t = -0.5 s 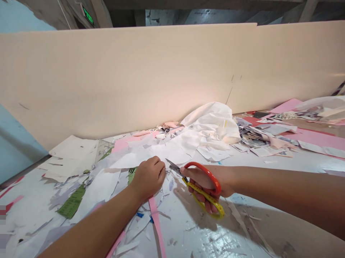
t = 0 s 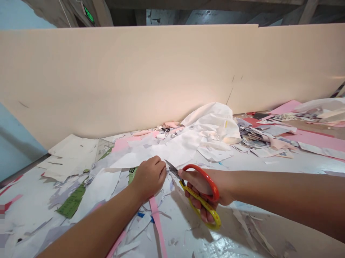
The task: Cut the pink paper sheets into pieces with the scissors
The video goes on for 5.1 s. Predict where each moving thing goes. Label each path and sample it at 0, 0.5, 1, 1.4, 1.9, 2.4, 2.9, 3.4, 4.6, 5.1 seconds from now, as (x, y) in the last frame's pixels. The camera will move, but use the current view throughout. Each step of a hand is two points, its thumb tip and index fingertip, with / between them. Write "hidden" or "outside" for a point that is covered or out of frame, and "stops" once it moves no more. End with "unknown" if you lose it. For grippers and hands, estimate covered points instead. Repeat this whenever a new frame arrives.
red and yellow handled scissors: (192, 188) (191, 188) (191, 189) (190, 186) (183, 181) (182, 182) (183, 178) (197, 155) (200, 151) (208, 142)
left hand: (164, 167)/(164, 172) (164, 168)/(164, 173) (164, 169)/(164, 174) (162, 167)/(162, 173) (163, 167)/(163, 173) (163, 168)/(162, 174) (161, 165)/(161, 171) (157, 168)/(156, 174) unknown
right hand: (181, 170)/(188, 196) (180, 172)/(188, 195) (179, 172)/(185, 194) (179, 159)/(182, 192) (173, 155)/(176, 184) (172, 161)/(176, 185) (176, 152)/(178, 181) (190, 135)/(194, 161) (199, 155)/(203, 156) (203, 145)/(209, 148)

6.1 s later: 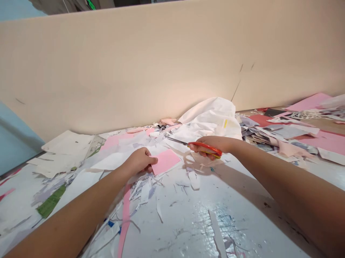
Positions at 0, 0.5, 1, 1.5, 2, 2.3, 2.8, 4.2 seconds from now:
red and yellow handled scissors: (196, 146) (196, 148) (196, 147) (199, 151) stops
left hand: (157, 160)/(151, 158) (158, 162)/(152, 160) (164, 158)/(163, 157) (166, 166)/(168, 158) (166, 166)/(170, 159) (153, 145)/(156, 143) (160, 165)/(166, 161) (173, 171)/(173, 173)

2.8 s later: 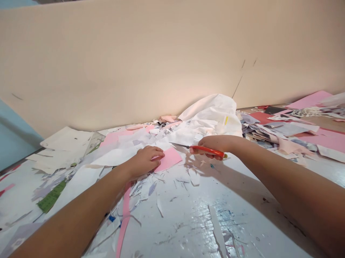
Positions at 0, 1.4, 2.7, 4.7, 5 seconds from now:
red and yellow handled scissors: (199, 150) (201, 149) (203, 147) hidden (160, 189)
small pink paper square: (167, 159) hidden hidden (136, 173) (136, 173)
large crumpled white sheet: (206, 122) (208, 124) (205, 121) (188, 132) (188, 132)
left hand: (160, 161)/(166, 158) (173, 167)/(173, 169) (158, 142)/(158, 145) (139, 163)/(145, 154) (138, 163)/(144, 154)

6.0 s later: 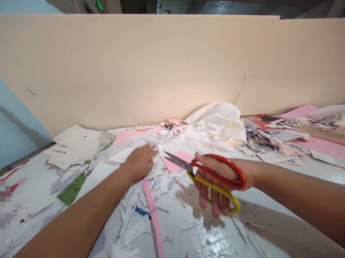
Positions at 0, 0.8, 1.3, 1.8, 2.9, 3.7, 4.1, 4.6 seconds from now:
red and yellow handled scissors: (205, 177) (195, 138) (199, 140) hidden (204, 141) (199, 145) stops
small pink paper square: (178, 161) (190, 178) (186, 191) stops
large crumpled white sheet: (208, 131) (208, 131) (208, 131) (222, 119) (216, 120) (215, 123) stops
left hand: (152, 159)/(159, 152) (188, 196)/(192, 189) (189, 170)/(185, 168) (173, 144)/(173, 148) (169, 132)/(170, 138) (168, 133)/(167, 139) stops
right hand: (193, 151)/(201, 187) (190, 135)/(193, 142) (192, 134)/(195, 142) unknown

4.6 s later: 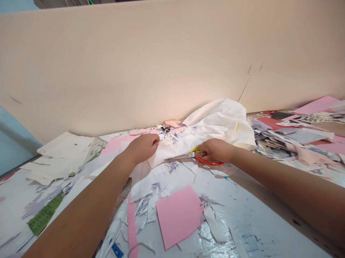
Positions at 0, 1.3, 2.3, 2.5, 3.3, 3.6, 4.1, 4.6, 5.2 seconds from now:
red and yellow handled scissors: (196, 155) (191, 159) (184, 161) (183, 161) (181, 164) (181, 163) (177, 164) stops
left hand: (156, 142)/(156, 149) (157, 141)/(154, 147) (159, 141)/(158, 147) (160, 141)/(158, 147) (159, 141)/(157, 147) (159, 141)/(158, 146) (159, 140)/(158, 145) (160, 141)/(158, 146) (147, 131)/(147, 134)
right hand: (204, 157)/(206, 157) (200, 161)/(203, 160) (191, 166)/(194, 162) (190, 166)/(192, 162) (188, 168)/(193, 165) (185, 169)/(189, 161) (180, 172)/(186, 164) (180, 171)/(187, 168) (186, 172)/(189, 169)

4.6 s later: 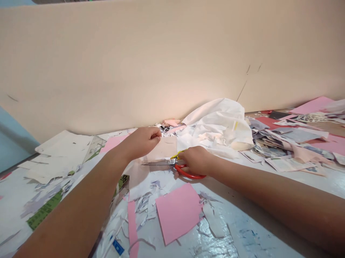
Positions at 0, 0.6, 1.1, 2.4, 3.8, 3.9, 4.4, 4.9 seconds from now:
red and yellow handled scissors: (176, 163) (178, 164) (180, 166) (178, 166) hidden hidden (195, 185) (195, 185)
small pink paper square: (178, 213) (178, 213) (178, 213) (178, 213) (170, 170) (171, 169) (172, 172) (175, 178)
small thin white sheet piece: hidden (152, 140) (152, 172) (187, 219) (153, 170) (157, 174) (156, 165) (156, 168)
left hand: (160, 139)/(158, 144) (147, 130)/(147, 133) (147, 149)/(146, 153) (171, 211)/(168, 205) (155, 158)/(164, 157) (162, 162)/(170, 161) (170, 171)/(167, 173) (172, 170)/(169, 175)
right hand: (180, 169)/(186, 166) (185, 170)/(189, 167) (185, 172)/(188, 168) (184, 173)/(188, 167) (179, 166)/(182, 166) (179, 166)/(182, 167) (181, 157)/(179, 162) (181, 158)/(179, 162)

